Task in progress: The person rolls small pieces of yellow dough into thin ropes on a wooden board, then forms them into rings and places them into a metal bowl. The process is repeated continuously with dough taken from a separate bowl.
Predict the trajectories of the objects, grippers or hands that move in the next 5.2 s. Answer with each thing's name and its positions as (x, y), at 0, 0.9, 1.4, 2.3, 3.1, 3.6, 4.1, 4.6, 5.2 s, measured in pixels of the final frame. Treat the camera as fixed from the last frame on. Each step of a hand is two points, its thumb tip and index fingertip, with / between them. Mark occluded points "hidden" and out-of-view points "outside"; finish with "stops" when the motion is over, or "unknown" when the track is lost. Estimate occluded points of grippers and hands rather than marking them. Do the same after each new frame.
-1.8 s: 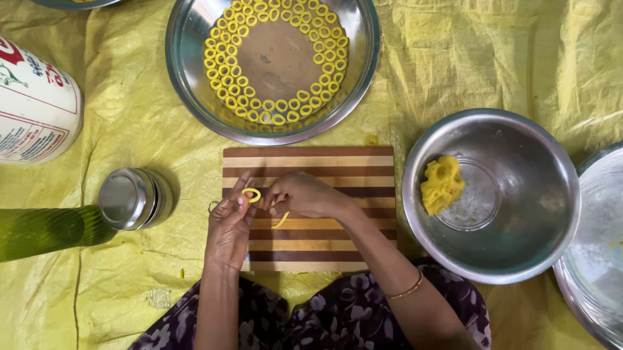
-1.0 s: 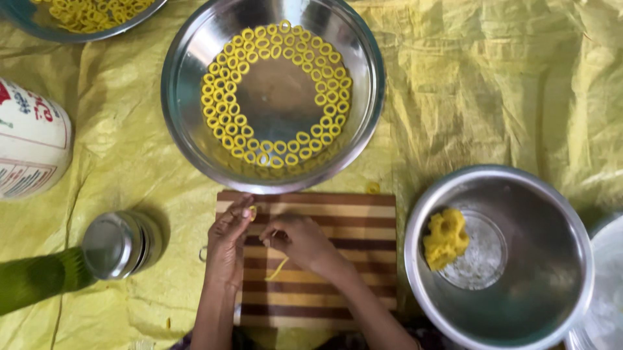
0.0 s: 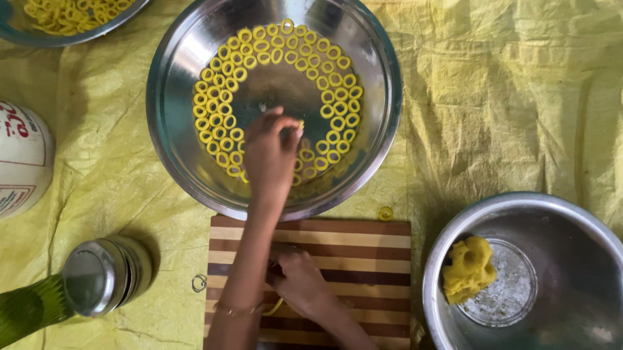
yellow dough ring: (300, 126) (307, 140) (313, 141) (309, 146) stops
left hand: (299, 129)/(293, 127) (299, 147)/(307, 141) (303, 145)/(305, 139) (300, 144)/(304, 136) (310, 158)/(322, 151) (312, 155)/(326, 153) (316, 163)/(329, 165) (309, 158)/(318, 153) (308, 147)/(313, 148)
right hand: (269, 274)/(266, 264) (286, 281)/(279, 279) (285, 280)/(276, 272) (286, 282)/(277, 277) (282, 281)/(273, 273) (282, 282)/(273, 275) (273, 280)/(268, 268) stops

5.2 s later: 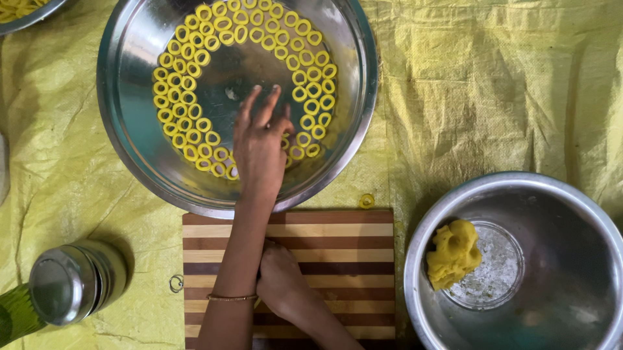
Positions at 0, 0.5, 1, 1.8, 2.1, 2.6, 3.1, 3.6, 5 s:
left hand: (282, 130)/(287, 131) (270, 127)/(266, 104) (283, 127)/(280, 110) (286, 134)/(289, 113) (277, 140)/(289, 122) (277, 139)/(286, 130) (276, 139)/(285, 129) (275, 136)/(287, 129) (270, 142)/(275, 131)

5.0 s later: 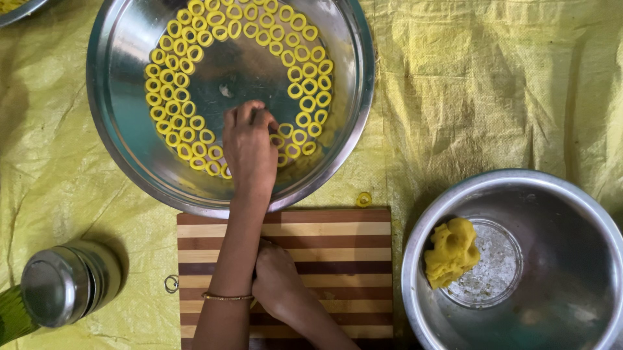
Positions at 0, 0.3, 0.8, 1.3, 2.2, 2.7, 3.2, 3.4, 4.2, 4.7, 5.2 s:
small piece of yellow dough: hidden hidden hidden hidden hidden hidden hidden hidden (349, 287) (256, 299) (252, 293)
small thin stick: hidden hidden hidden hidden hidden hidden (146, 283) (147, 280) (171, 272) hidden hidden
left hand: (266, 139)/(272, 128) (266, 139)/(270, 123) (257, 139)/(257, 151) (226, 287)/(216, 262) (192, 269)/(189, 259) (190, 265)/(179, 245) (155, 285)/(156, 268) (157, 278)/(158, 265) (181, 272)/(183, 258) (203, 253)/(206, 240) (214, 256)/(220, 242)
right hand: (256, 274)/(247, 262) (254, 274)/(245, 262) (251, 269)/(237, 249) (238, 243)/(231, 237) (475, 245)/(481, 239) (467, 259)/(483, 261) (457, 253)/(469, 254) (473, 255)/(466, 253) (360, 290)/(348, 279) (271, 293)/(256, 293) (264, 300)/(262, 303)

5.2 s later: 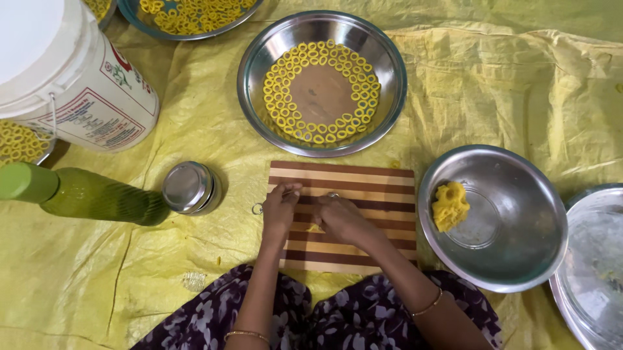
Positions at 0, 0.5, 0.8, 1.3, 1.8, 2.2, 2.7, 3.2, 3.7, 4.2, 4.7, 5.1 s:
thin yellow dough strand: (312, 227) (314, 212) hidden hidden hidden hidden hidden hidden hidden hidden hidden hidden
small piece of yellow dough: (317, 217) (316, 211) hidden hidden hidden hidden hidden hidden hidden hidden hidden (334, 220)
left hand: (294, 193)/(298, 187) (303, 189)/(306, 185) (312, 178)/(328, 179) (326, 185)/(348, 179) (321, 190)/(345, 174) (316, 193)/(341, 171) (320, 189)/(348, 181) (325, 188)/(352, 181) (329, 185)/(350, 172) (323, 184)/(348, 169) (329, 188)/(348, 174) (318, 186)/(344, 177)
right hand: (324, 225)/(324, 225) (325, 211)/(316, 206) (320, 212)/(316, 202) (327, 183)/(331, 164) (327, 191)/(325, 167) (331, 178)/(335, 153) (338, 179)/(346, 153) (347, 173)/(348, 149) (329, 189)/(339, 161) (326, 198)/(330, 171) (333, 194)/(336, 167) (326, 190)/(342, 162)

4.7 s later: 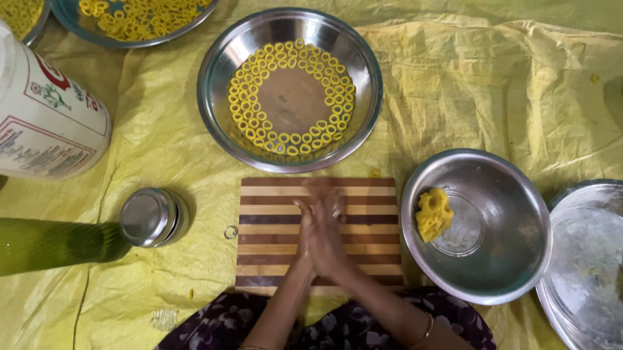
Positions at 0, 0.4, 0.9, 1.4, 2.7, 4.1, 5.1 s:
small piece of yellow dough: hidden (312, 244) (308, 250) hidden hidden (325, 242) hidden
left hand: (304, 211)/(325, 189) (293, 208)/(322, 192) (299, 205)/(320, 189) (311, 208)/(334, 193) (301, 204)/(338, 190) (294, 201)/(340, 193) (312, 209)/(342, 187)
right hand: (309, 219)/(311, 186) (301, 215)/(317, 180) (316, 221)/(316, 195) (317, 209)/(326, 182) (316, 195)/(320, 171) (323, 190)/(329, 166) (316, 201)/(346, 187)

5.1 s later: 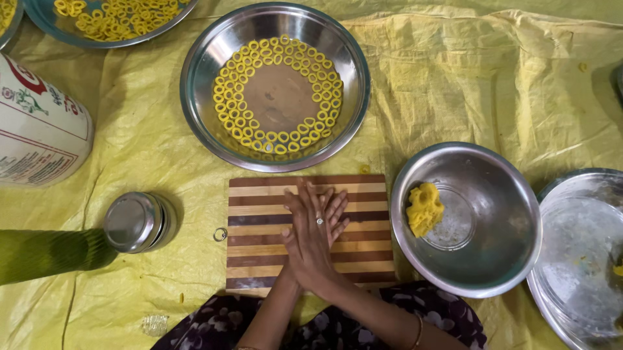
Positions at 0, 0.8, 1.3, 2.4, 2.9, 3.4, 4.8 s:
small piece of yellow dough: hidden hidden hidden (325, 233) hidden hidden (308, 188)
left hand: (299, 208)/(330, 184) (300, 205)/(333, 188) (296, 204)/(328, 184) (291, 198)/(339, 193) (298, 199)/(336, 187) (296, 202)/(331, 184) (290, 183)/(304, 179)
right hand: (305, 199)/(335, 184) (303, 188)/(331, 169) (299, 195)/(319, 171) (324, 179)/(335, 152) (307, 192)/(324, 171) (306, 196)/(333, 182) (322, 188)/(318, 182)

